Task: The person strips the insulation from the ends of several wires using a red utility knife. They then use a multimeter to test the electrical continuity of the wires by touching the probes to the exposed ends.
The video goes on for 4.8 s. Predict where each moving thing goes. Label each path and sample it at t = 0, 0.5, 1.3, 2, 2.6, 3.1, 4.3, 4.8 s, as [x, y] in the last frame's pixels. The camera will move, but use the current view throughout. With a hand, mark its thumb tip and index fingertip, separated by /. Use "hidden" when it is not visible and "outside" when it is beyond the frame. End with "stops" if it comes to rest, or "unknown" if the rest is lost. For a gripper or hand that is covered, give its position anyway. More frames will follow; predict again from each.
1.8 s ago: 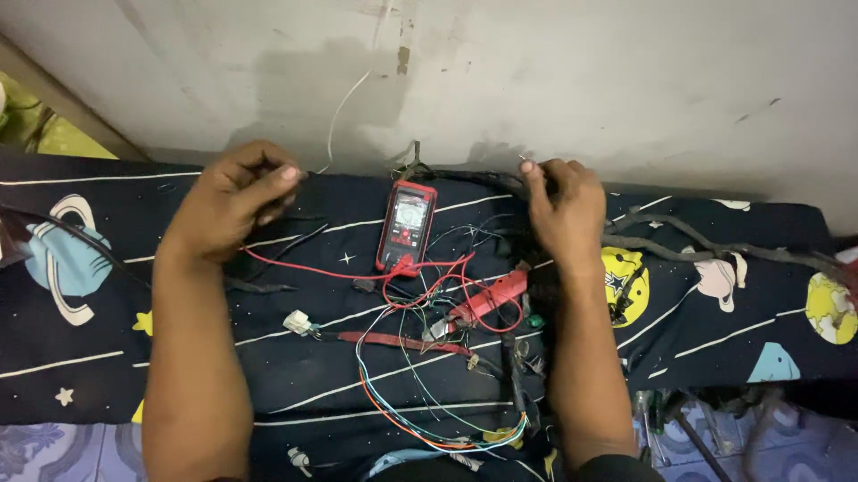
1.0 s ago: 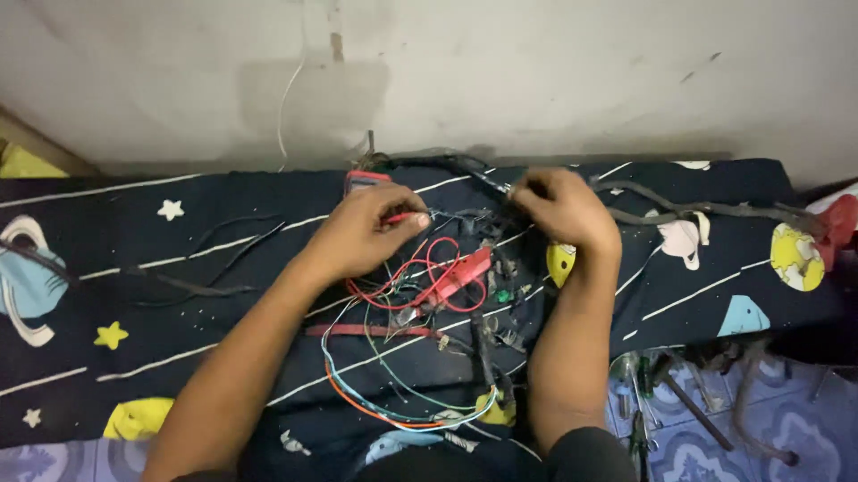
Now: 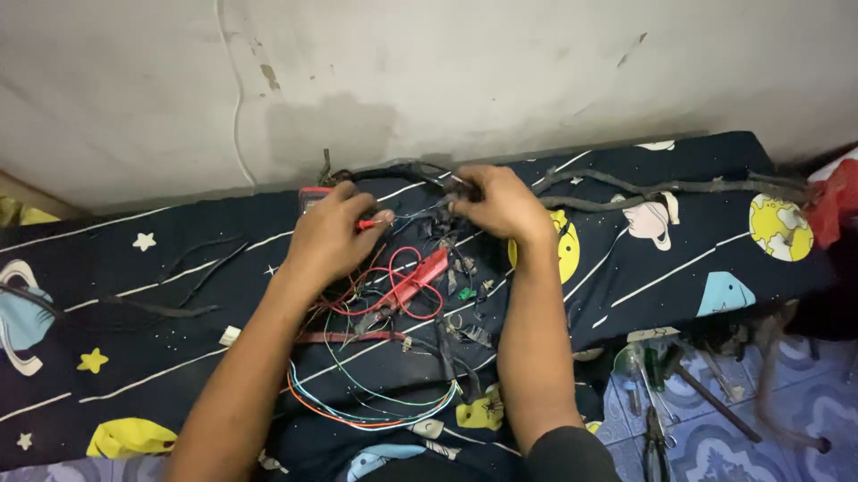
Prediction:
red test probe: [369, 224] [319, 213] [305, 228] [303, 299] [323, 372] [331, 387] [298, 378] [282, 395]
black test probe: [465, 186] [448, 181] [436, 182] [494, 263] [432, 376] [425, 380] [402, 368] [398, 375]
wiring harness with coloured wires: [442, 321] [441, 320] [434, 320] [428, 348] [428, 348] [428, 348] [412, 344] [416, 340]
left hand: [383, 220]/[375, 219] [346, 201]/[344, 194] [331, 232]/[313, 198] [316, 308]/[319, 290] [342, 384]/[346, 365] [346, 393]/[349, 368] [314, 382]/[323, 363] [319, 397]/[322, 373]
right hand: [454, 206]/[459, 196] [423, 201]/[424, 184] [418, 205]/[428, 180] [482, 271]/[497, 257] [425, 388]/[418, 372] [415, 393]/[414, 373] [396, 386]/[383, 357] [390, 395]/[380, 370]

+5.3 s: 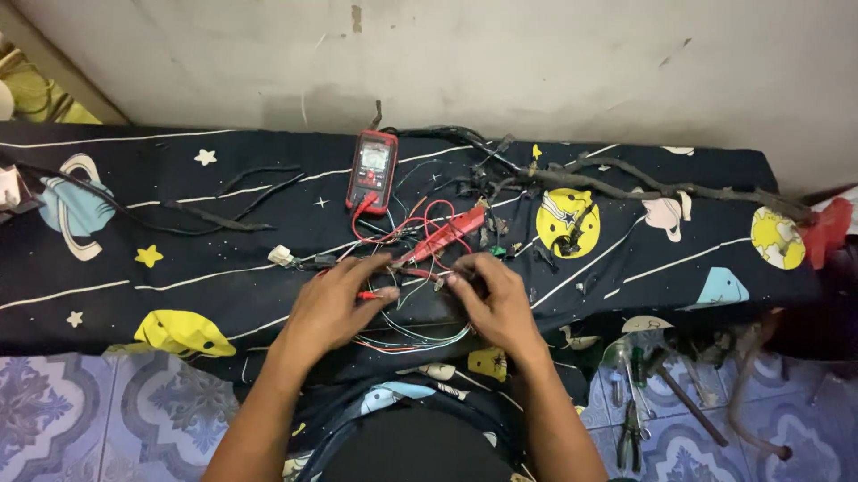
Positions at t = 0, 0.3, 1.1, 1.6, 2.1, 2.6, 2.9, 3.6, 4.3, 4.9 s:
red multimeter: [371, 170] [371, 170] [376, 166] [371, 167] [348, 165] [350, 162] [364, 167] [374, 171] stops
red test probe: [367, 295] [364, 289] [360, 161] [354, 155] [320, 145] [322, 143] [338, 148] [338, 144] [332, 144] [295, 133]
black test probe: [463, 278] [466, 275] [437, 149] [413, 141] [384, 180] [400, 169] [416, 159] [404, 157] [403, 163] [499, 98]
dark wire sleeve piece: [377, 114] [377, 114] [377, 114] [377, 114] [377, 114] [373, 144] [439, 130] [420, 110] [346, 115] [321, 104]
left hand: [391, 294]/[392, 259] [392, 291]/[387, 281] [397, 169]/[356, 142] [393, 164]/[360, 138] [351, 147]/[337, 142] [351, 147]/[342, 140] [371, 153]/[350, 131] [363, 139]/[359, 129] [358, 122]/[367, 144] [320, 107]/[328, 105]
right hand: [451, 279]/[453, 271] [453, 281]/[451, 269] [420, 153]/[427, 148] [401, 148]/[403, 143] [367, 197]/[377, 186] [391, 191]/[384, 184] [394, 185]/[396, 180] [374, 165]/[385, 170] [384, 173]/[380, 163] [501, 89]/[492, 76]

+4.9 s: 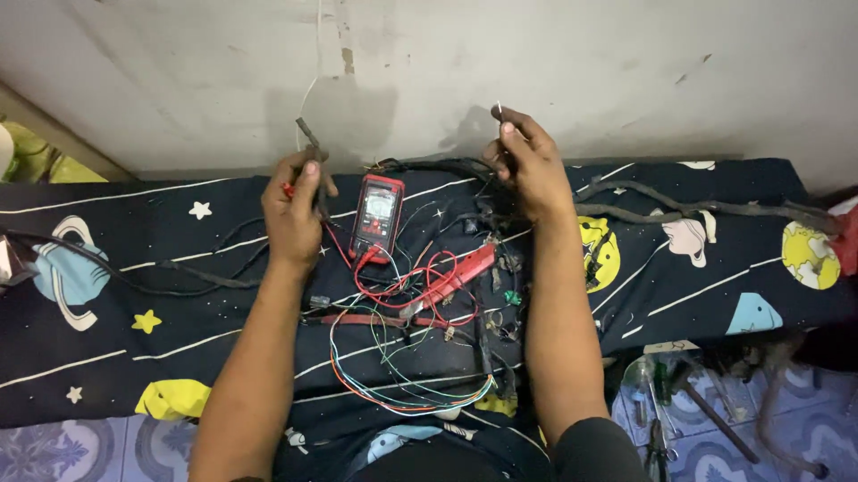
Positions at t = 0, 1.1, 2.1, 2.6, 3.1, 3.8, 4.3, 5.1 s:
red test probe: [288, 190] [302, 192] [303, 193] [328, 210] [305, 196] [265, 191] [260, 221] [284, 173]
black test probe: [504, 134] [521, 139] [512, 139] [409, 188] [453, 164] [461, 166] [454, 167] [420, 173]
dark wire sleeve piece: [315, 150] [332, 150] [337, 140] [397, 164] [461, 146] [468, 141] [470, 147] [419, 148]
left hand: [313, 162]/[322, 157] [331, 173]/[338, 167] [341, 187]/[334, 167] [370, 203]/[366, 174] [334, 174]/[344, 177] [242, 154]/[267, 165] [266, 188]/[261, 192] [293, 171]/[293, 153]
right hand: [505, 126]/[495, 110] [493, 140]/[491, 125] [479, 138]/[490, 122] [386, 209]/[387, 182] [436, 159]/[430, 178] [448, 169]/[440, 164] [446, 168]/[445, 171] [398, 190]/[406, 178]

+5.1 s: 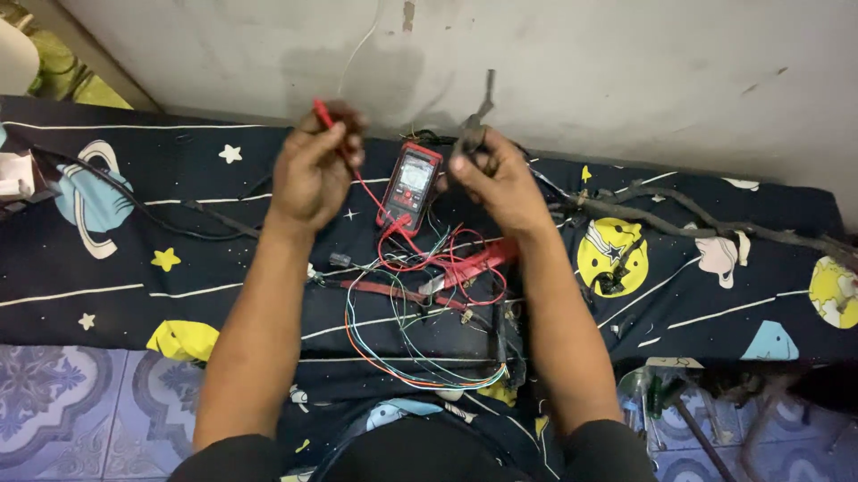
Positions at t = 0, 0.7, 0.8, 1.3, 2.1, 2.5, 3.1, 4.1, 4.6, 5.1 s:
red test probe: [330, 126] [387, 152] [381, 146] [349, 220] [351, 272] [299, 269] [311, 276] [333, 267] [377, 211] [409, 156]
black test probe: [472, 147] [436, 182] [441, 183] [564, 230] [360, 181] [355, 199] [341, 185] [375, 190] [429, 145] [472, 127]
dark wire sleeve piece: [476, 120] [404, 131] [399, 122] [361, 200] [364, 243] [285, 243] [291, 248] [317, 237] [377, 174] [439, 116]
dark wire sleeve piece: hidden hidden hidden hidden hidden hidden hidden [478, 172] [460, 147] [453, 142]
left hand: [340, 125]/[342, 106] [404, 164]/[406, 150] [399, 163]/[404, 149] [373, 225]/[376, 208] [396, 251]/[394, 247] [345, 238]/[361, 250] [363, 247]/[370, 251] [378, 243]/[387, 241] [424, 197]/[428, 185] [445, 165]/[449, 160]
right hand: [448, 161]/[456, 151] [416, 198]/[414, 189] [437, 197]/[431, 196] [541, 244]/[508, 224] [460, 271]/[455, 241] [480, 299]/[454, 258] [463, 223]/[468, 211] [443, 259]/[432, 244] [440, 220]/[444, 195] [476, 139]/[482, 106]

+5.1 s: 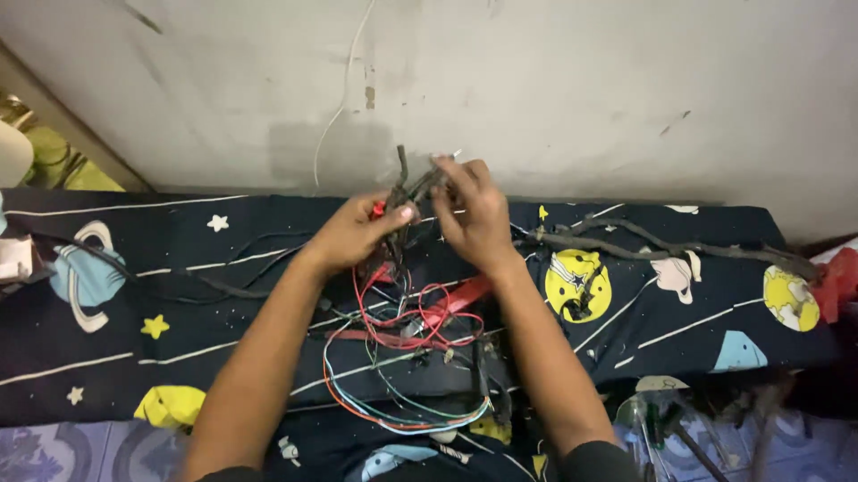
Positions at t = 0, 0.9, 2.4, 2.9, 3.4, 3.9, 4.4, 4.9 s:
red test probe: [378, 210] [381, 219] [392, 230] [386, 229] [358, 209] [351, 202] hidden hidden
black test probe: [429, 181] [477, 188] [479, 195] [490, 187] [501, 179] [504, 180] [497, 175] [483, 178]
dark wire sleeve piece: [401, 174] [414, 183] [432, 198] [442, 205] [442, 206] [448, 206] [441, 213] [426, 228]
dark wire sleeve piece: [416, 194] [424, 185] [418, 188] [422, 186] [391, 172] [375, 172] [390, 195] [426, 210]
left hand: [410, 214]/[414, 210] [408, 221]/[414, 219] [413, 228]/[415, 220] [412, 225]/[416, 219] [388, 204]/[374, 189] [382, 196]/[368, 171] [378, 194]/[386, 223] [410, 228]/[427, 228]
right hand: [433, 190]/[434, 163] [474, 189]/[454, 194] [455, 194]/[443, 199] [472, 186]/[466, 189] [486, 175]/[480, 178] [495, 172]/[484, 180] [483, 177]/[474, 181] [463, 189]/[448, 182]

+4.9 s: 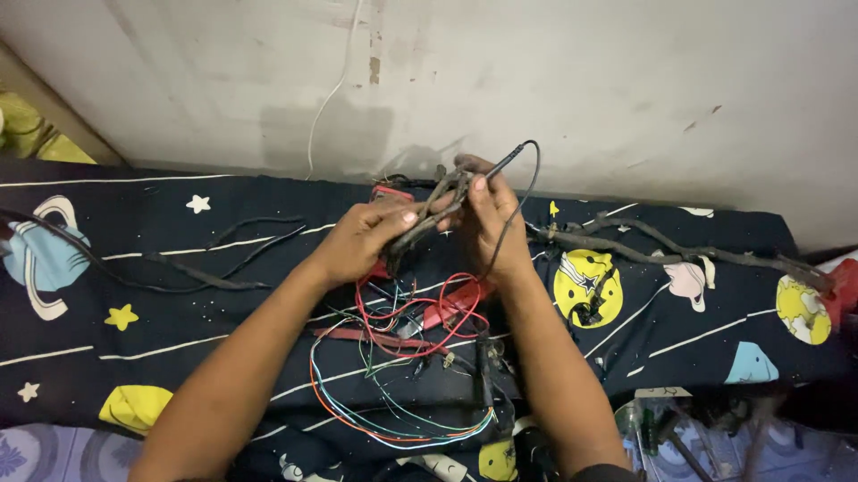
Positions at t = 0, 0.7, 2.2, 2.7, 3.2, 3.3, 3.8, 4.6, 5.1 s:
red test probe: hidden [386, 190] [390, 278] [392, 306] [402, 306] [396, 306] [359, 307] [348, 297] [350, 311]
black test probe: [499, 165] [474, 235] [436, 272] [433, 235] [435, 258] [449, 251] [462, 259] [471, 241] [470, 238]
dark wire sleeve piece: [432, 218] [453, 242] [447, 310] [437, 284] [411, 278] [403, 276] [380, 297] [399, 306] [399, 321]
dark wire sleeve piece: [433, 198] [469, 188] [474, 320] [471, 320] [469, 321] [469, 321] [442, 317] [454, 304] [454, 299]
left hand: [414, 218]/[432, 218] [390, 202]/[390, 181] [396, 289]/[396, 273] [427, 327]/[416, 277] [426, 318]/[416, 248] [414, 313]/[411, 245] [376, 304]/[356, 246] [326, 309]/[367, 277] [345, 317]/[370, 302]
right hand: [476, 175]/[458, 167] [457, 204]/[459, 223] [435, 291]/[443, 309] [439, 258]/[424, 266] [438, 268]/[416, 260] [449, 262]/[429, 249] [456, 275]/[450, 259] [464, 258]/[453, 245] [464, 256]/[454, 240]

